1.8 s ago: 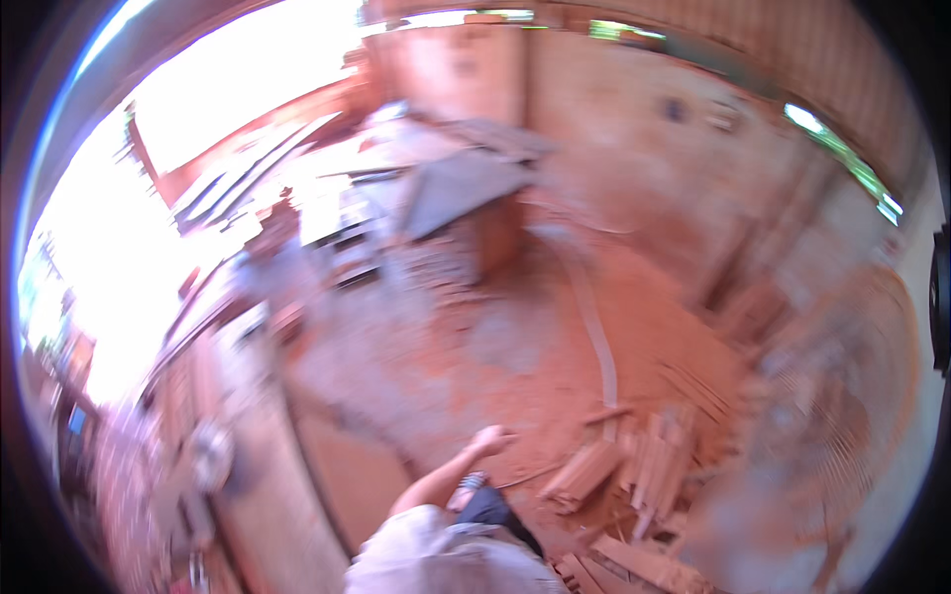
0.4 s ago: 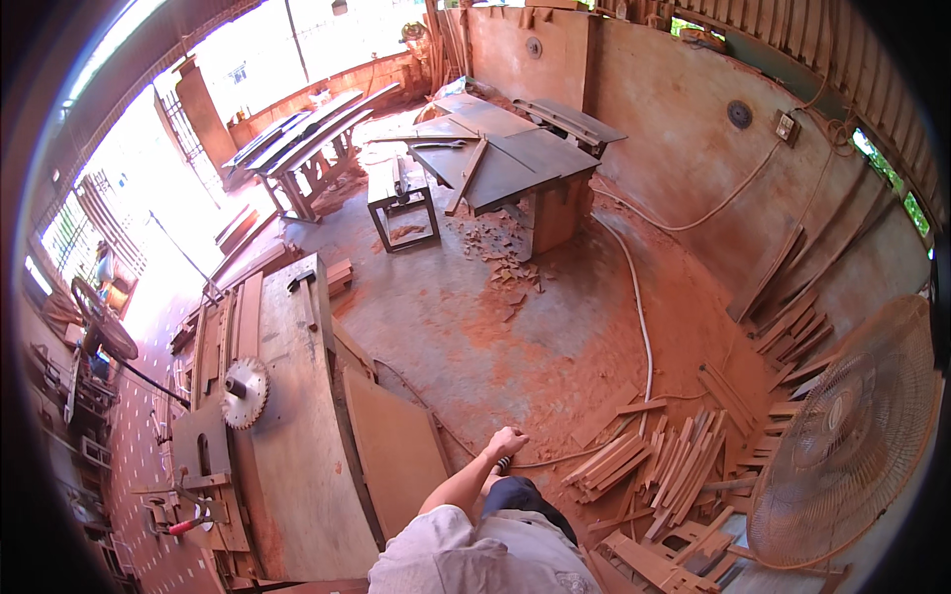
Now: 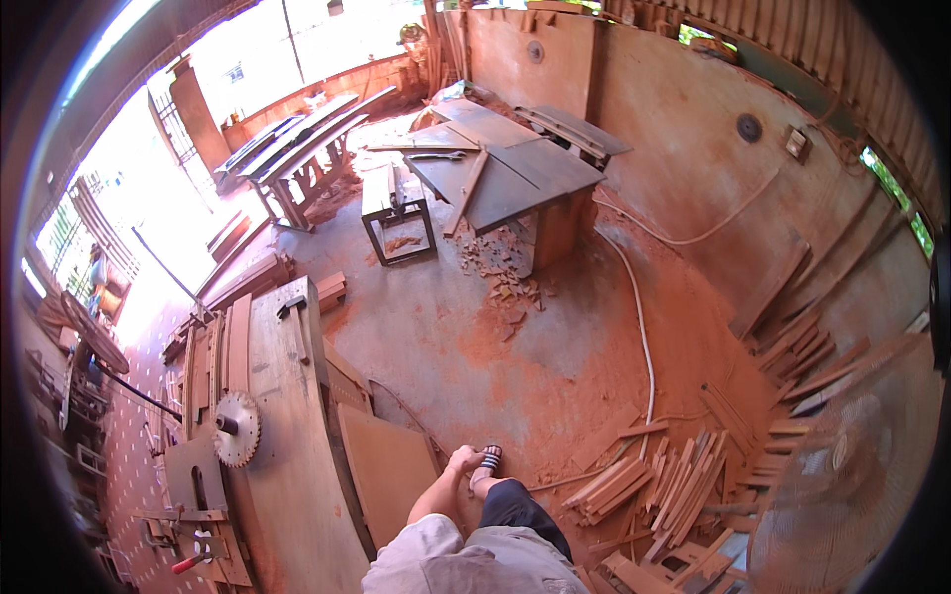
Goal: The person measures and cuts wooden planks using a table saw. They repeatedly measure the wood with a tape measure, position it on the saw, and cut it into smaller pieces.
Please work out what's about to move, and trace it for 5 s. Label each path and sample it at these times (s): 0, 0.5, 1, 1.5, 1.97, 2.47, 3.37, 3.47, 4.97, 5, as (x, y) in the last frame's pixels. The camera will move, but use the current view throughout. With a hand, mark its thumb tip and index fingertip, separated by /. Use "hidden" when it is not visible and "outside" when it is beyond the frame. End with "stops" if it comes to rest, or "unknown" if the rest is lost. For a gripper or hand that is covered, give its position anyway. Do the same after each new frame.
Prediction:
wooden plank: hidden hidden hidden (249, 151) (249, 151) (249, 151) (249, 151) (249, 151) (226, 174) (226, 174)
left hand: (486, 454)/(479, 456) (406, 391)/(406, 394) (370, 383)/(375, 392) (347, 333)/(352, 336) (274, 276)/(278, 280) (236, 258)/(239, 263) (232, 171)/(229, 168) (235, 172)/(233, 168) (206, 193)/(207, 198) (206, 193)/(207, 198)
right hand: (713, 568)/(731, 571) (645, 339)/(665, 334) (491, 156)/(497, 145) (315, 168)/(316, 160) (287, 177)/(289, 174) (252, 174)/(254, 171) (234, 168)/(238, 167) stops

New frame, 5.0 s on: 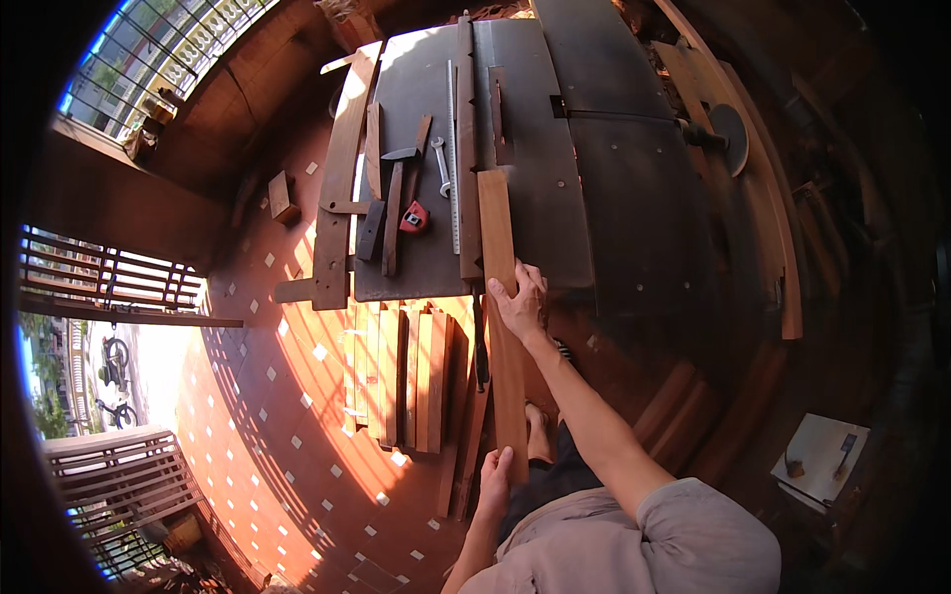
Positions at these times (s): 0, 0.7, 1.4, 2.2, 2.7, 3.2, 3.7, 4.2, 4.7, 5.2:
wooden plank: (504, 327) (490, 281) (490, 267) (493, 297) (505, 353) (436, 345) (377, 351) (366, 352) (375, 368) (415, 304)
steel ruler: (453, 157) (453, 157) (453, 157) (453, 157) (453, 157) (453, 157) (453, 157) (457, 140) (428, 159) outside
left hand: (507, 448)/(510, 449) (489, 395)/(503, 396) (489, 376)/(502, 378) (488, 424)/(500, 432) (479, 466)/(495, 465) (427, 382)/(453, 385) (366, 399)/(390, 393) (343, 411)/(380, 401) (347, 427)/(385, 419) (369, 371)/(430, 389)
right hand: (494, 281)/(517, 259) (481, 223)/(507, 208) (480, 206)/(503, 193) (484, 255)/(509, 236) (496, 315)/(490, 327) (455, 315)/(462, 343) (456, 212)/(458, 215) (453, 230)/(456, 235) (450, 230)/(458, 222) (491, 80)/(471, 82)

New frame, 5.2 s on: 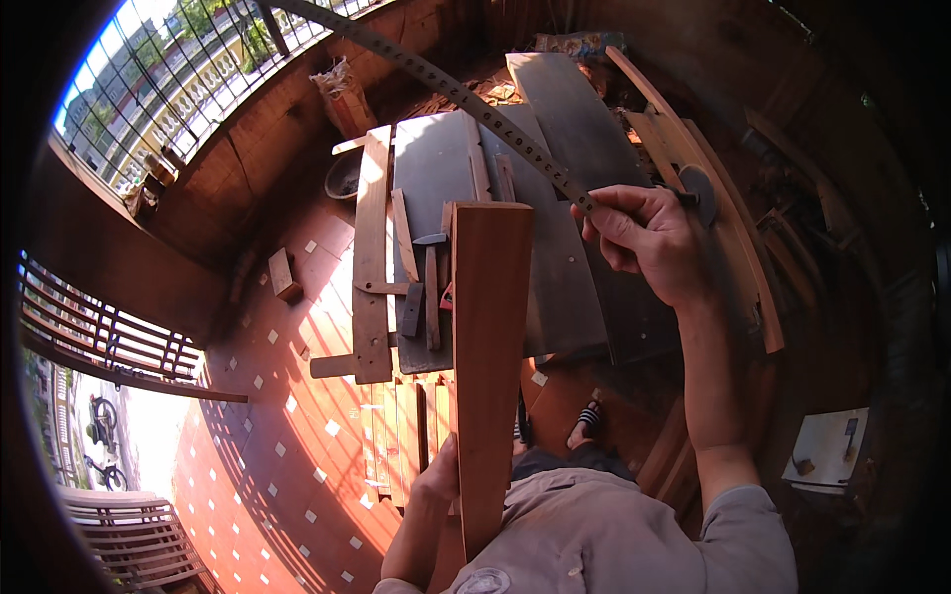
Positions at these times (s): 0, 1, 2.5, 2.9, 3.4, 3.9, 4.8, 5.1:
wooden plank: (487, 371) (531, 354) (431, 381) (385, 454) (401, 461) (397, 442) (412, 436) (412, 429)
steel ruler: (453, 92) (517, 217) (512, 160) (470, 238) (478, 229) stops
hammer with wooden handle: (431, 285) (431, 285) (431, 285) (431, 285) (441, 279) (476, 305) (565, 383) (558, 387)
left hand: (457, 429)/(507, 439) (483, 429)/(531, 441) (408, 422)/(470, 433) (373, 480)/(422, 476) (401, 485)/(429, 480) (398, 472)/(424, 470) (408, 454)/(431, 458) (408, 446)/(429, 453)
right hand: (594, 216)/(576, 213) (712, 265)/(692, 249) (550, 277)/(544, 280) (473, 296)/(482, 296) (438, 328)/(449, 326) (470, 347)/(475, 350) (562, 369)/(554, 390) (553, 373)/(548, 395)

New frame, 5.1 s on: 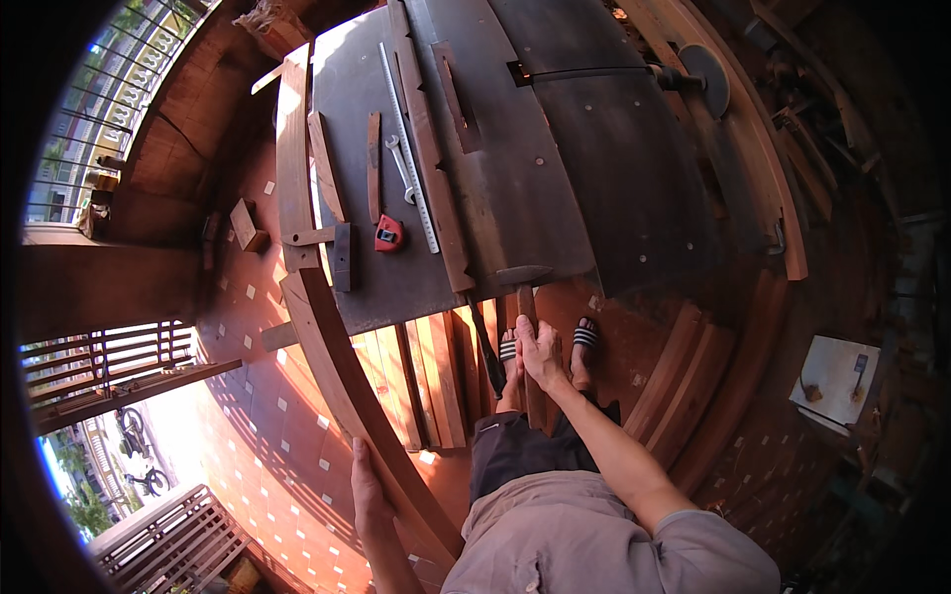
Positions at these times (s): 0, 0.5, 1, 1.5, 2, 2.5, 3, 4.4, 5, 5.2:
wooden plank: (357, 413) (338, 420) (297, 408) (405, 273) (533, 319) (494, 298) (484, 273) (478, 245) stops
hammer with wooden handle: (529, 334) (446, 262) (356, 158) (362, 168) stops
left hand: (352, 438)/(383, 435) (336, 446)/(364, 437) (295, 428)/(326, 413) (428, 296)/(429, 290) (551, 327)/(513, 317) (495, 252)/(473, 202) (485, 215)/(459, 169) (475, 184)/(451, 139) stops
right hand: (523, 315)/(521, 339) (427, 257)/(445, 256) (353, 190)/(363, 165) (502, 443)/(537, 394) (548, 461)/(572, 407) (510, 434)/(532, 377) (499, 401)/(521, 340) (488, 367)/(517, 306) (488, 352)/(513, 296) (491, 360)/(516, 298)

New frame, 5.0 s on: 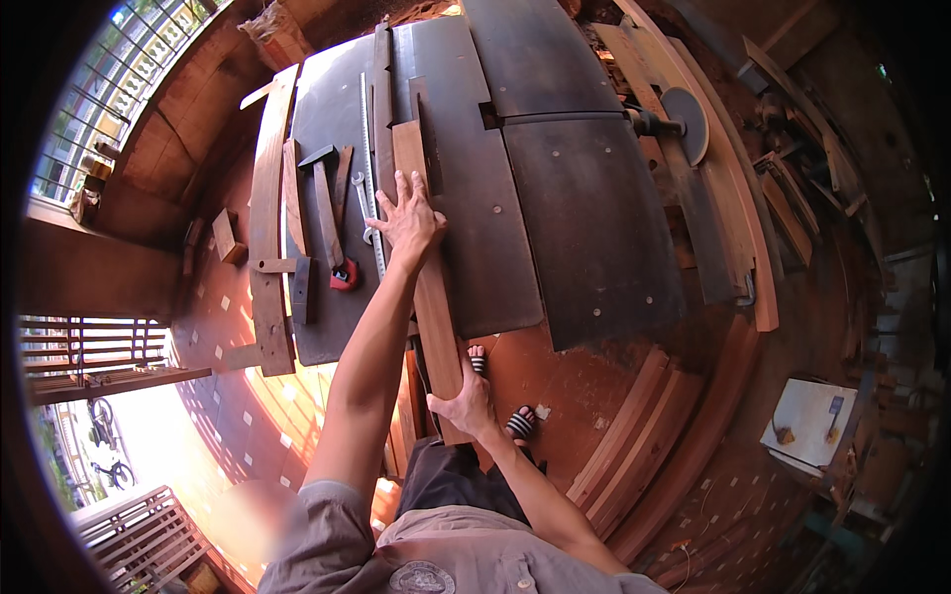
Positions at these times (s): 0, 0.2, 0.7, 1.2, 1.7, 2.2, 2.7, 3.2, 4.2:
wooden plank: (429, 282) (429, 285) (440, 332) (500, 312) (501, 290) (304, 327) (293, 345) (358, 316) (358, 301)
steel ruler: (369, 171) (369, 171) (369, 171) (369, 171) (369, 171) (365, 161) (365, 163) outside (218, 214)
left hand: (431, 218)/(412, 173) (432, 223)/(411, 178) (455, 324)/(395, 303) (487, 310)/(507, 320) (478, 343)/(492, 331) (286, 369)/(319, 368) (274, 402)/(313, 395) (306, 378)/(366, 377) (308, 377)/(385, 387)
right hand: (431, 395)/(460, 342) (433, 403)/(462, 344) (450, 475)/(483, 430) (520, 435)/(550, 404) (537, 163)/(557, 139) (382, 252)/(389, 257) (386, 237)/(393, 232) (434, 90)/(427, 101) (310, 182)/(298, 169)

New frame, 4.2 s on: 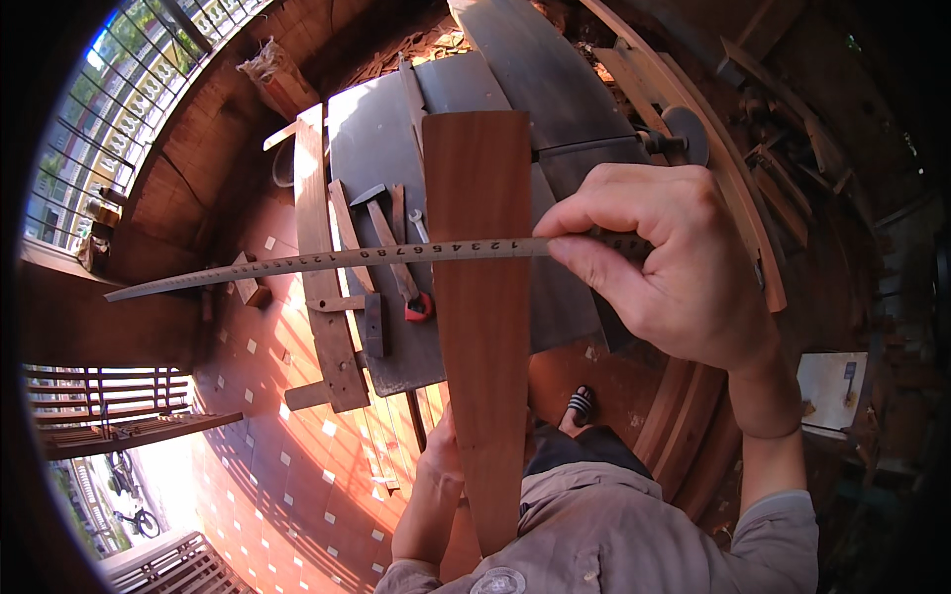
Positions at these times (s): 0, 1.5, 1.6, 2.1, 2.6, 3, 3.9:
wooden plank: (484, 327) (343, 401) (341, 402) (316, 335) (511, 331) (505, 348) (636, 293)
steel ruler: (371, 255) (411, 217) (414, 224) (409, 206) stops
left hand: (443, 400)/(516, 396) (322, 419)/(368, 403) (318, 420)/(363, 402) (286, 335)/(319, 317) (527, 326)/(498, 337) (521, 330)/(492, 296) (402, 258)/(385, 261)
right hand: (567, 239)/(563, 230) (460, 289)/(455, 287) (455, 292)/(451, 290) (426, 415)/(434, 368) (560, 467)/(580, 421) (532, 468)/(551, 423) (653, 407)/(674, 373)

